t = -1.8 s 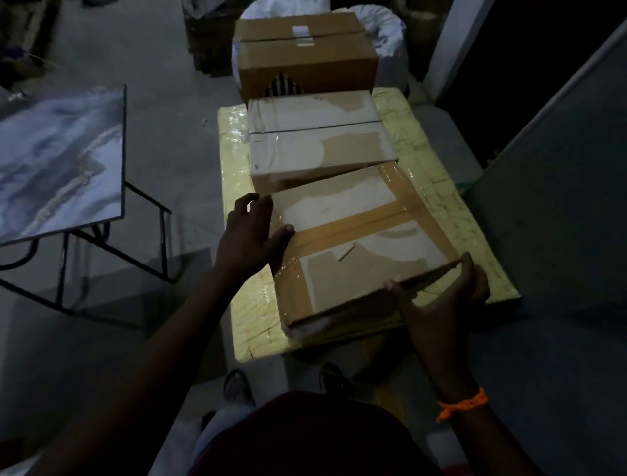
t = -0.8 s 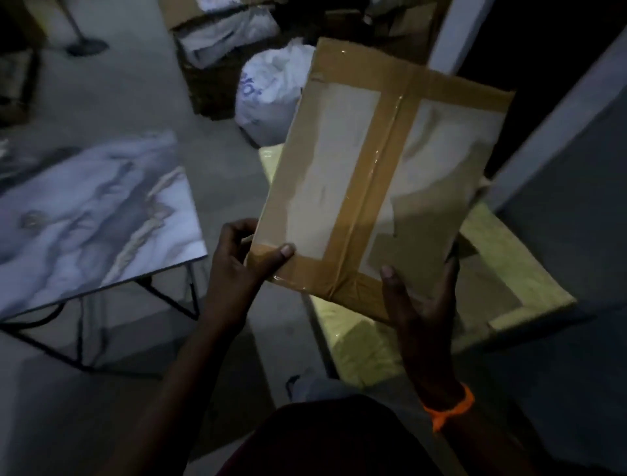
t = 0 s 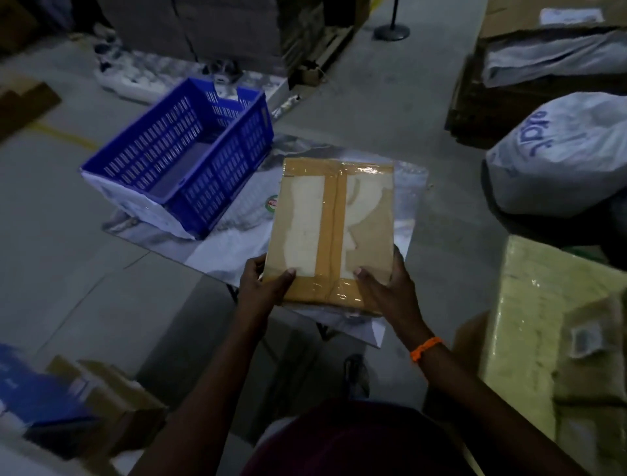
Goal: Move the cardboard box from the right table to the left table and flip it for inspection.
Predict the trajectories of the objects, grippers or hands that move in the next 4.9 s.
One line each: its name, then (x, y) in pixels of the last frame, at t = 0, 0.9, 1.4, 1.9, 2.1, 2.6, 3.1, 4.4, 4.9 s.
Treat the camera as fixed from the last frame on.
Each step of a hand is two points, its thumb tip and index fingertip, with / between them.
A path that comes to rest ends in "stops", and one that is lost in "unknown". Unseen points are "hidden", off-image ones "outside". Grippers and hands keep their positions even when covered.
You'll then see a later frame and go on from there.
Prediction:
taped cardboard box with barcode labels: (331, 234) (296, 240) (288, 190) (279, 193) (280, 197) (283, 193) (294, 195) (302, 239) (292, 183)
left hand: (295, 267)/(271, 255) (262, 220)/(254, 214) (230, 166)/(233, 169) (194, 200)/(220, 200) (199, 191)/(220, 196) (243, 182)/(240, 170) (242, 217)/(231, 195) (269, 220)/(268, 213) (221, 168)/(235, 177)
right hand: (357, 268)/(381, 241) (325, 221)/(345, 213) (329, 162)/(341, 160) (350, 205)/(340, 203) (356, 199)/(343, 203) (325, 178)/(331, 175) (347, 222)/(351, 195) (328, 213)/(339, 204) (362, 167)/(349, 173)

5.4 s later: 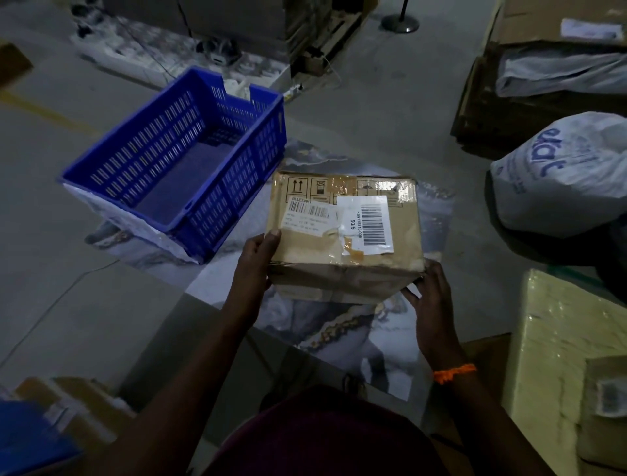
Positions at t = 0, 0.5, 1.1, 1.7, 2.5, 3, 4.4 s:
taped cardboard box with barcode labels: (345, 236) (350, 226) (296, 239) (328, 265) (331, 250) (339, 262) (341, 251)
left hand: (272, 232)/(275, 233) (272, 236)/(279, 240) (197, 221)/(219, 228) (266, 259)/(267, 255) (273, 227)/(265, 213) (267, 253)/(260, 250) (269, 261)/(257, 255)
right hand: (424, 265)/(411, 260) (441, 241)/(425, 227) (354, 253)/(359, 246) (374, 265)/(400, 244) (393, 216)/(393, 219) (425, 252)/(411, 264) (437, 258)/(427, 260)

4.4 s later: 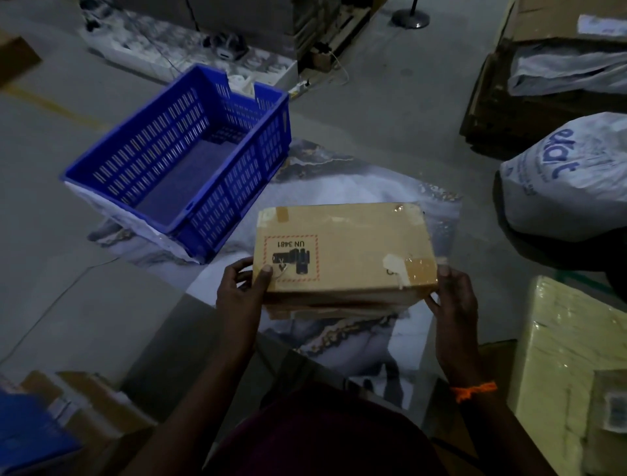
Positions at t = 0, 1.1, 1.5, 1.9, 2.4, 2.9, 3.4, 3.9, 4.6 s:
taped cardboard box with barcode labels: (343, 257) (344, 258) (344, 258) (344, 258) (348, 258) (332, 262) (336, 269) stops
left hand: (268, 266)/(257, 259) (330, 265)/(330, 236) (313, 257)/(309, 224) (310, 258)/(308, 225) (290, 238)/(282, 226) (262, 283)/(261, 288) (310, 275)/(297, 246) (324, 270)/(316, 243) (319, 314)/(308, 283)
right hand: (443, 268)/(432, 268) (347, 270)/(347, 238) (372, 255)/(384, 223) (376, 255)/(388, 223) (400, 239)/(407, 225) (412, 281)/(412, 289) (352, 274)/(372, 244) (341, 264)/(354, 238) (351, 313)/(362, 282)

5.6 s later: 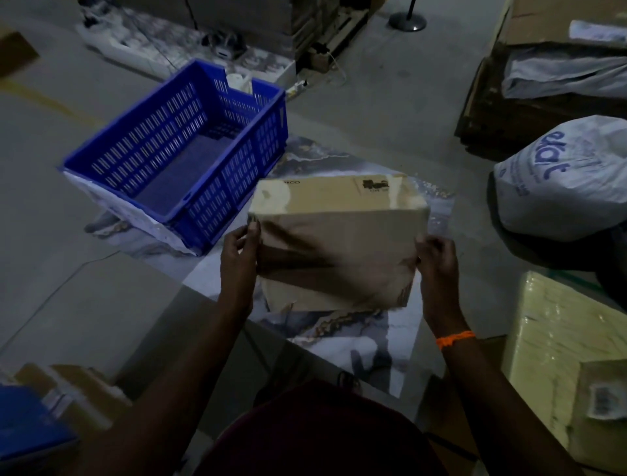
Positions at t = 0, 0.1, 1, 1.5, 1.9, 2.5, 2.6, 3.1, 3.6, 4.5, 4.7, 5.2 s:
taped cardboard box with barcode labels: (338, 242) (341, 246) (338, 254) (338, 254) (338, 254) (340, 252) (340, 243) (327, 262) stops
left hand: (253, 225)/(254, 228) (255, 239)/(257, 246) (320, 253)/(317, 230) (300, 273)/(286, 234) (296, 283)/(283, 245) (274, 234)/(264, 211) (268, 237)/(257, 208) (262, 294)/(251, 295) (291, 272)/(271, 243) (323, 253)/(311, 225) (322, 281)/(313, 248) (316, 298)/(308, 267)
right hand: (414, 238)/(418, 241) (426, 254)/(422, 262) (330, 251)/(341, 225) (360, 267)/(376, 231) (362, 280)/(381, 245) (396, 223)/(396, 218) (408, 220)/(409, 213) (402, 305)/(405, 299) (356, 261)/(374, 236) (334, 251)/(345, 227) (336, 284)/(344, 258) (344, 302)/(351, 277)

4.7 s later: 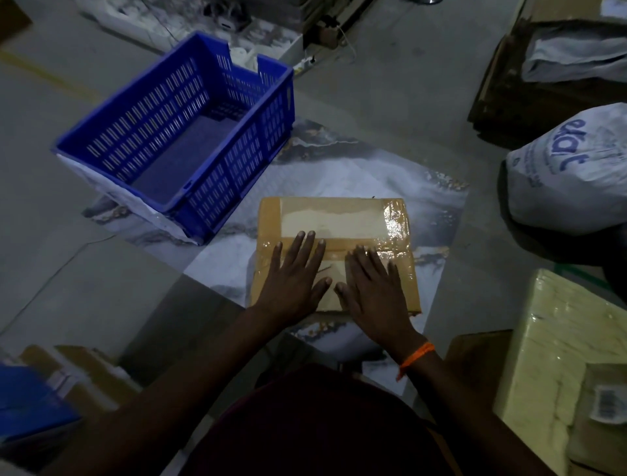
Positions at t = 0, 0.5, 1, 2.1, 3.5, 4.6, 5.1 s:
taped cardboard box with barcode labels: (335, 255) (335, 255) (336, 253) (349, 228) (347, 233) (347, 213) (337, 255)
left hand: (329, 278)/(319, 242) (322, 296)/(313, 262) (342, 231)/(326, 188) (261, 213)/(276, 222) (330, 282)/(320, 230) (304, 218)/(271, 182) (283, 289)/(270, 285)
right hand: (343, 282)/(351, 254) (351, 301)/(358, 273) (398, 306)/(405, 313) (431, 258)/(420, 251) (355, 271)/(366, 235) (398, 241)/(408, 199) (413, 309)/(402, 298)

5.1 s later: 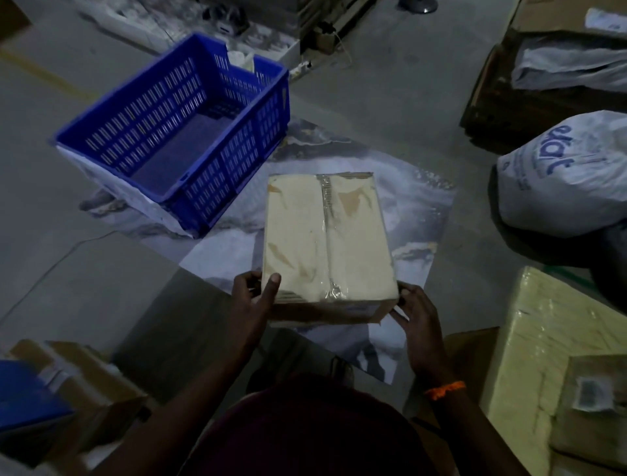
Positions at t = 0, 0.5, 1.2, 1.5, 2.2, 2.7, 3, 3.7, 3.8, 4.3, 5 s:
taped cardboard box with barcode labels: (328, 245) (324, 252) (330, 222) (333, 233) (330, 237) (330, 237) (330, 237) (326, 239) (326, 242) (324, 249) (315, 163)
left hand: (276, 275)/(264, 274) (293, 239)/(277, 228) (250, 210)/(260, 209) (240, 234)/(255, 234) (316, 236)/(315, 204) (298, 284)/(306, 247) (293, 277)/(305, 244) (274, 216)/(258, 196) (282, 219)/(269, 194) (281, 304)/(272, 236) (272, 198)/(272, 181)
right hand: (401, 298)/(390, 287) (360, 241)/(368, 226) (406, 237)/(398, 230) (418, 254)/(404, 252) (334, 242)/(347, 211) (352, 293)/(353, 255) (360, 288)/(358, 251) (363, 254)/(382, 229) (364, 249)/(381, 226) (338, 333)/(377, 261) (322, 219)/(338, 187)

